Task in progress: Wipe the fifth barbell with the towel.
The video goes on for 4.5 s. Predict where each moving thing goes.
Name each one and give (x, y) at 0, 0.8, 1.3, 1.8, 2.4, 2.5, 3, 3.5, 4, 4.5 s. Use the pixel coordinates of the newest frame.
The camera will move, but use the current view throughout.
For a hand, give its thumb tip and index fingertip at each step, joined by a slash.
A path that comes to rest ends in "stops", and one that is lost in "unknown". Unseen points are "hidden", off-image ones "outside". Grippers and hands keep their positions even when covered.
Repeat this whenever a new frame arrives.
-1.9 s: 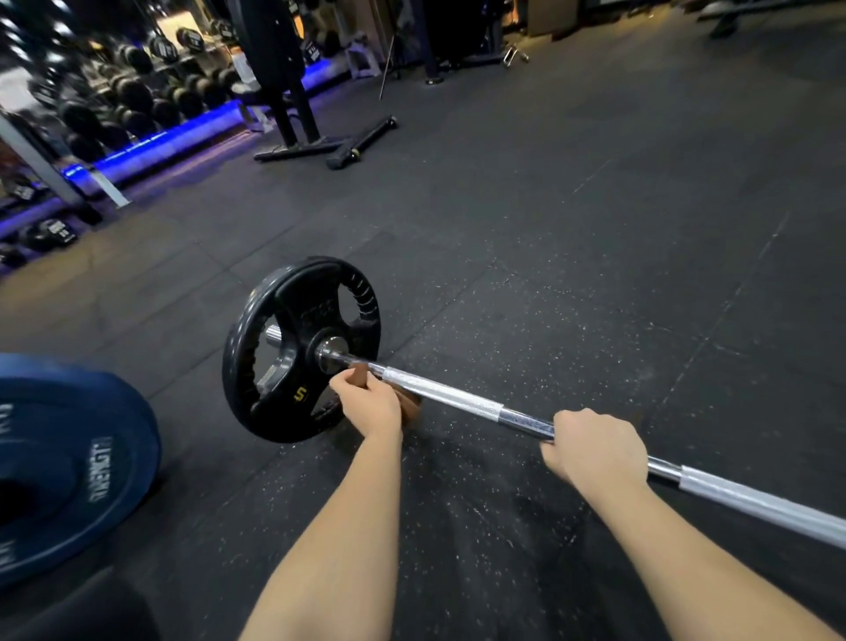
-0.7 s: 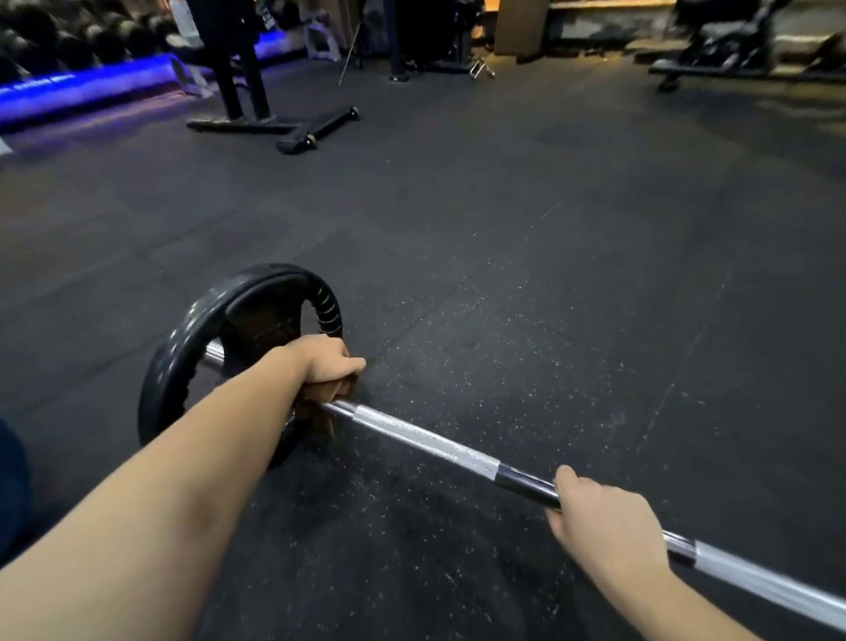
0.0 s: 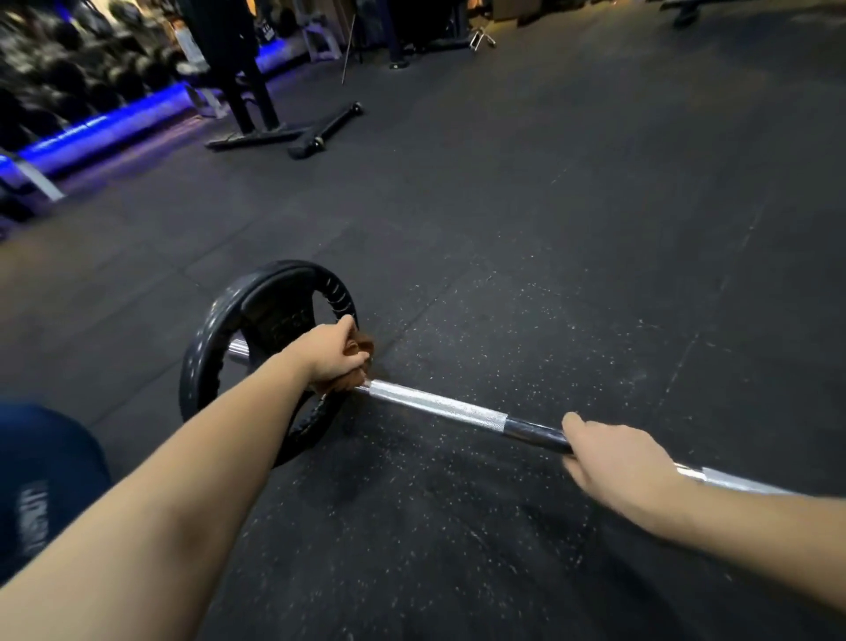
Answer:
brown towel: (352, 366) (380, 365) (388, 360) (360, 356) (388, 358) (398, 362) (422, 369) (477, 380) stops
left hand: (366, 357)/(348, 341) (400, 359)/(383, 356) (411, 349)/(390, 351) (372, 344)/(353, 346) (404, 342)/(382, 352) (410, 347)/(388, 358) (435, 354)/(412, 360) (491, 365)/(474, 366) (487, 361)/(467, 371) (487, 369)/(473, 364)
right hand: (559, 449)/(577, 441) (573, 446)/(572, 437) (584, 440)/(575, 430) (591, 438)/(579, 430) (589, 435)/(578, 428) (591, 436)/(577, 429) (590, 436)/(577, 426) (610, 466)/(588, 436) (608, 445)/(624, 433) (612, 441)/(630, 433)

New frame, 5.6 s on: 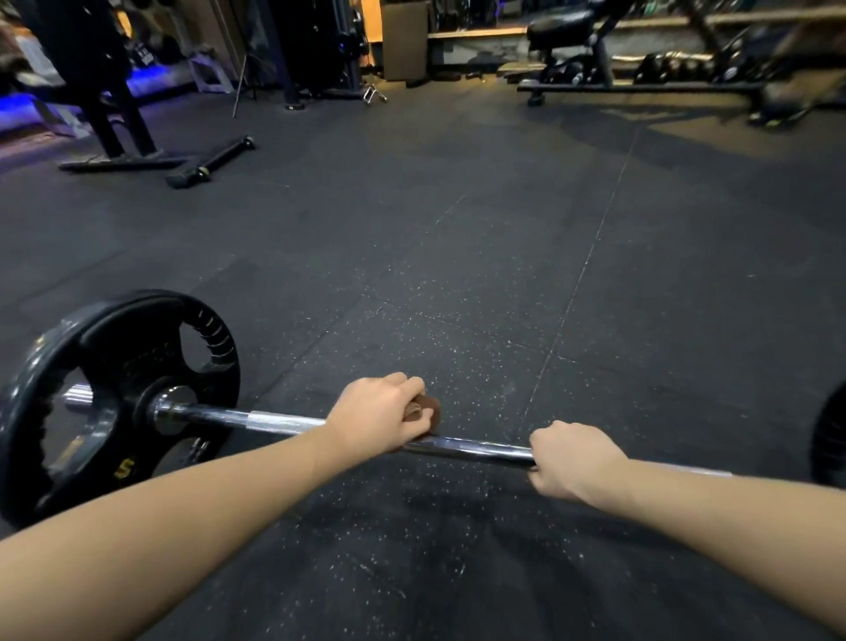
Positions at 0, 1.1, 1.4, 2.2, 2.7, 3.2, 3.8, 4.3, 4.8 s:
brown towel: (422, 414) (452, 430) (443, 421) (501, 431) (590, 429) (538, 435) (545, 450) (593, 449) (614, 447)
left hand: (428, 409)/(413, 403) (468, 415)/(451, 411) (451, 411)/(433, 407) (513, 415)/(493, 411) (595, 425)/(574, 418) (547, 413)/(526, 416) (570, 416)/(536, 427) (615, 443)/(597, 434) (637, 453)/(607, 411)
right hand: (536, 462)/(547, 454) (536, 464)/(546, 459) (556, 478)/(575, 459) (601, 477)/(610, 479) (587, 473)/(603, 470) (657, 487)/(670, 486) (662, 485)/(681, 489) (656, 482)/(674, 483) (654, 483)/(672, 483)

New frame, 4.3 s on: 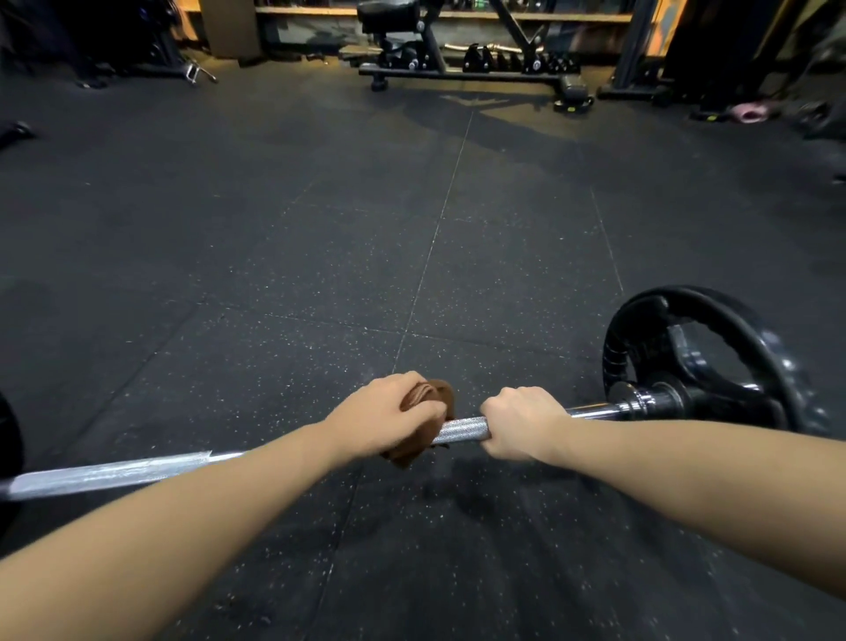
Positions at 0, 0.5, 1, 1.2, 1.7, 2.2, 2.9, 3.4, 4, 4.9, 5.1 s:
brown towel: (423, 418) (441, 411) (434, 411) (426, 409) (381, 420) (387, 414) (392, 415) (451, 413) (497, 408) (490, 405) (532, 399)
left hand: (440, 408)/(427, 402) (459, 412)/(433, 379) (449, 401)/(428, 387) (404, 360)/(397, 394) (348, 410)/(330, 436) (350, 412)/(331, 438) (350, 412)/(331, 439) (344, 417)/(323, 445) (347, 416)/(328, 443) (365, 404)/(351, 426) (428, 403)/(404, 420)
right hand: (485, 432)/(499, 429) (483, 434)/(498, 429) (435, 450)/(423, 383) (421, 426)/(421, 399) (364, 411)/(367, 394) (367, 408)/(376, 412) (375, 412)/(379, 406) (425, 399)/(438, 410) (477, 400)/(482, 404) (484, 415)/(486, 398) (520, 397)/(525, 394)

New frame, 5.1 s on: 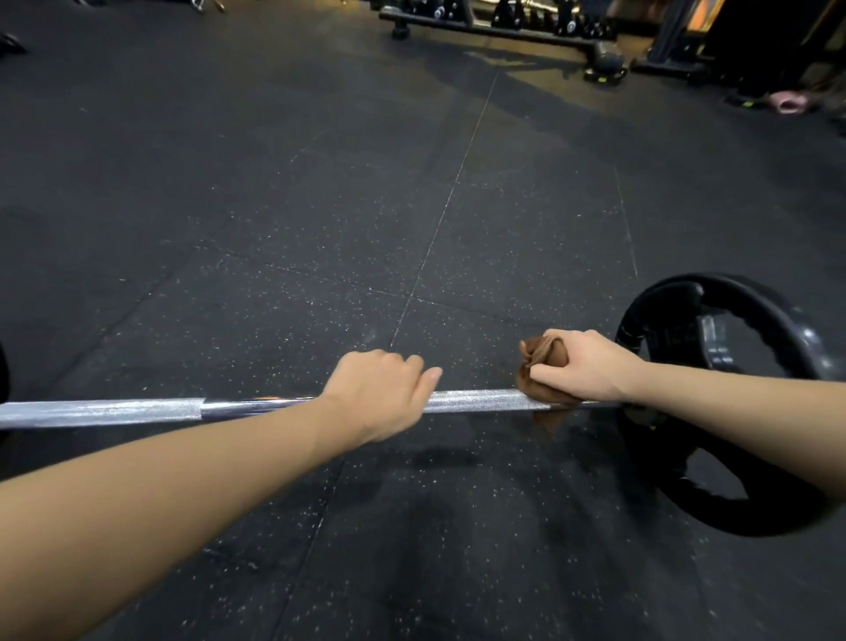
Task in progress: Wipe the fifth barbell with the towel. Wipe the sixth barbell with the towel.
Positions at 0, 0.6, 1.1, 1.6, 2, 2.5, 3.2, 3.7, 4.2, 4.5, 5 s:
brown towel: (543, 373) (570, 372) (556, 369) (559, 363) (532, 358) (577, 340) hidden hidden hidden hidden hidden
left hand: (436, 367)/(408, 382) (470, 368)/(444, 387) (460, 372)/(438, 399) (460, 373)/(438, 399) (468, 370)/(442, 397) (460, 364)/(440, 385) unknown
right hand: (533, 369)/(536, 367) (553, 365)/(556, 362) (538, 369)/(545, 365) (548, 357)/(569, 352) (527, 349)/(545, 356) (566, 340)/(600, 339) unknown

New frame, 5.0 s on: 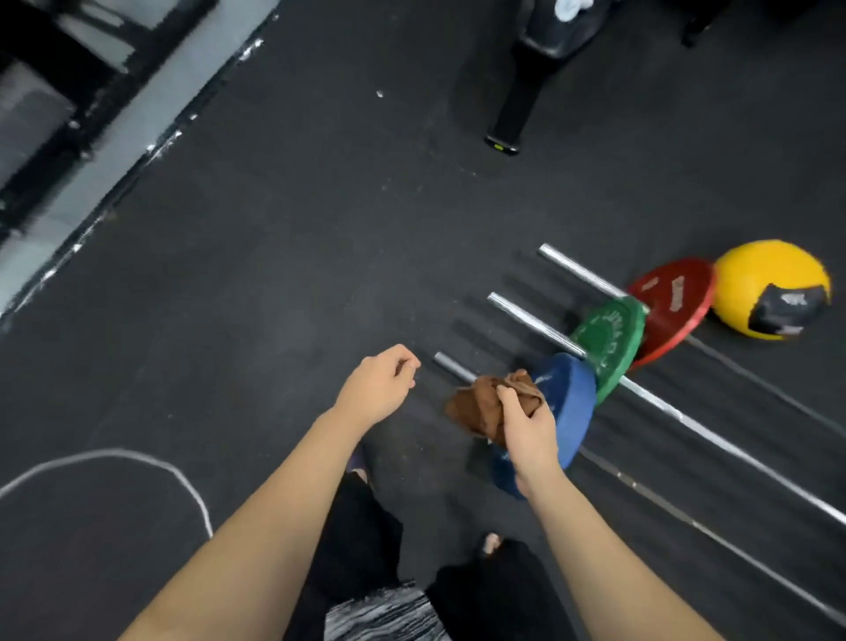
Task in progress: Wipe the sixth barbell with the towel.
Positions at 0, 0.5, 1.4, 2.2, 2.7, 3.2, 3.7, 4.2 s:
brown towel: (490, 406) (550, 429) (516, 411) (515, 405) (519, 401) (517, 400) (508, 389) (505, 396)
left hand: (409, 363)/(419, 368) (519, 345)/(523, 353) (494, 387)/(496, 381) (491, 388)/(494, 386) (479, 365)/(467, 365) (476, 364)/(463, 368) stops
right hand: (503, 388)/(507, 385) (569, 418)/(574, 427) (514, 406)/(526, 415) (511, 405)/(523, 410) (515, 403)/(529, 409) (513, 402)/(526, 404) (504, 388)/(520, 390) (495, 388)/(520, 406)

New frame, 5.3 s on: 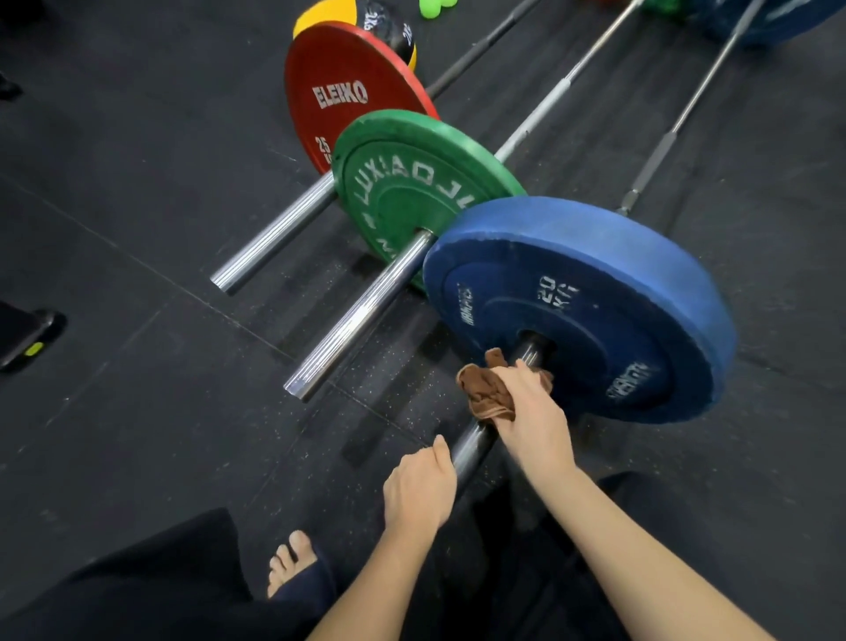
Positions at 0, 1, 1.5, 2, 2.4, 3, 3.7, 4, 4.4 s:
brown towel: (490, 389) (481, 400) (471, 406) (460, 424) (430, 506) (425, 513) (433, 489) (418, 516) (495, 459)
left hand: (434, 435)/(437, 465) (424, 439)/(429, 469) (421, 442)/(424, 460) (402, 446)/(429, 459) (411, 484)/(430, 493) (391, 472)/(420, 481) (388, 443)/(427, 477) (380, 431)/(430, 477) (431, 447)/(435, 458)
right hand: (486, 405)/(488, 380) (480, 417)/(476, 382) (472, 420)/(468, 398) (477, 443)/(463, 399) (445, 518)/(418, 484) (427, 530)/(421, 489) (431, 503)/(439, 472) (425, 533)/(426, 494) (484, 462)/(513, 439)

